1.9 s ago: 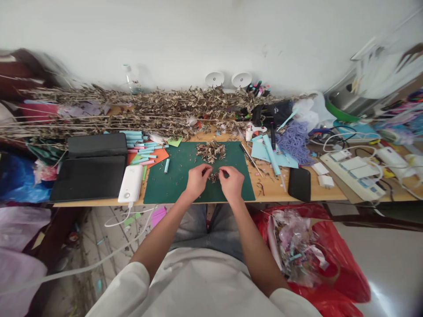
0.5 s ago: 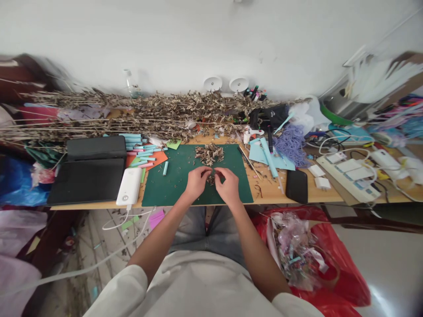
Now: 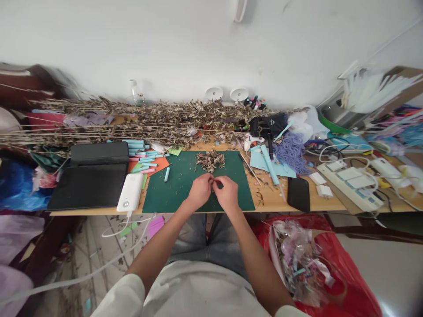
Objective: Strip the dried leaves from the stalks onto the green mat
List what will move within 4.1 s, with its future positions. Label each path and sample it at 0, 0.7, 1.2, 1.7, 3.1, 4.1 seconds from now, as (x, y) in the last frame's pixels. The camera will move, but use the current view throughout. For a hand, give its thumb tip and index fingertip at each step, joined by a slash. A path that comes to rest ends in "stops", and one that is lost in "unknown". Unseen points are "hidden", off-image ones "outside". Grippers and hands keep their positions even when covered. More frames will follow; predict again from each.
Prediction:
left hand: (210, 181)/(215, 182) (211, 179)/(212, 178) (210, 181)/(213, 182) (214, 179)/(213, 179) (209, 183)/(213, 182) (207, 170)/(213, 166)
right hand: (215, 182)/(211, 182) (215, 181)/(212, 178) (215, 182)/(211, 181) (215, 184)/(213, 177) (218, 178)/(216, 177) (224, 165)/(224, 163)

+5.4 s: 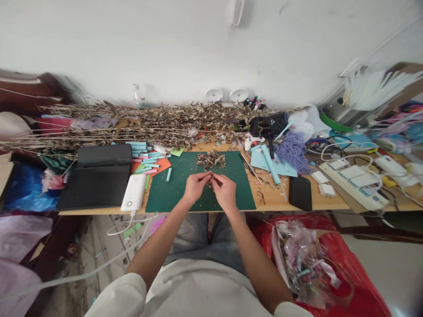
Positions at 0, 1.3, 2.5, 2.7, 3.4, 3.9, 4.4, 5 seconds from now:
right hand: (212, 178)/(209, 174) (214, 180)/(212, 179) (214, 183)/(210, 177) (214, 182)/(210, 179) (216, 181)/(213, 180) (221, 177)/(218, 177) (215, 180)/(212, 178) (222, 178)/(219, 177)

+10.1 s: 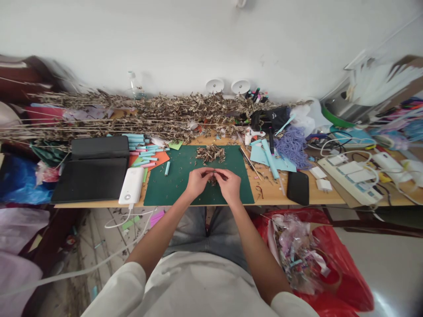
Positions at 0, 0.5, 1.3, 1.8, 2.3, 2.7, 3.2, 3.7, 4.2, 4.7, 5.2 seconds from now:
left hand: (213, 174)/(215, 171) (212, 174)/(216, 171) (211, 174)/(213, 172) (204, 170)/(206, 172) (202, 166)/(200, 159) (202, 159)/(204, 156) (199, 150)/(201, 148) (204, 156)/(205, 153) (206, 160)/(207, 157) (205, 155)/(204, 152) (208, 161)/(209, 157)
right hand: (216, 173)/(214, 171) (217, 175)/(212, 174) (220, 173)/(216, 173) (226, 173)/(219, 170) (219, 168)/(216, 162) (221, 170)/(216, 167) (224, 172)/(219, 170) (222, 165)/(221, 156) (216, 153)/(216, 152) (213, 164)/(214, 155) (209, 165)/(210, 163)

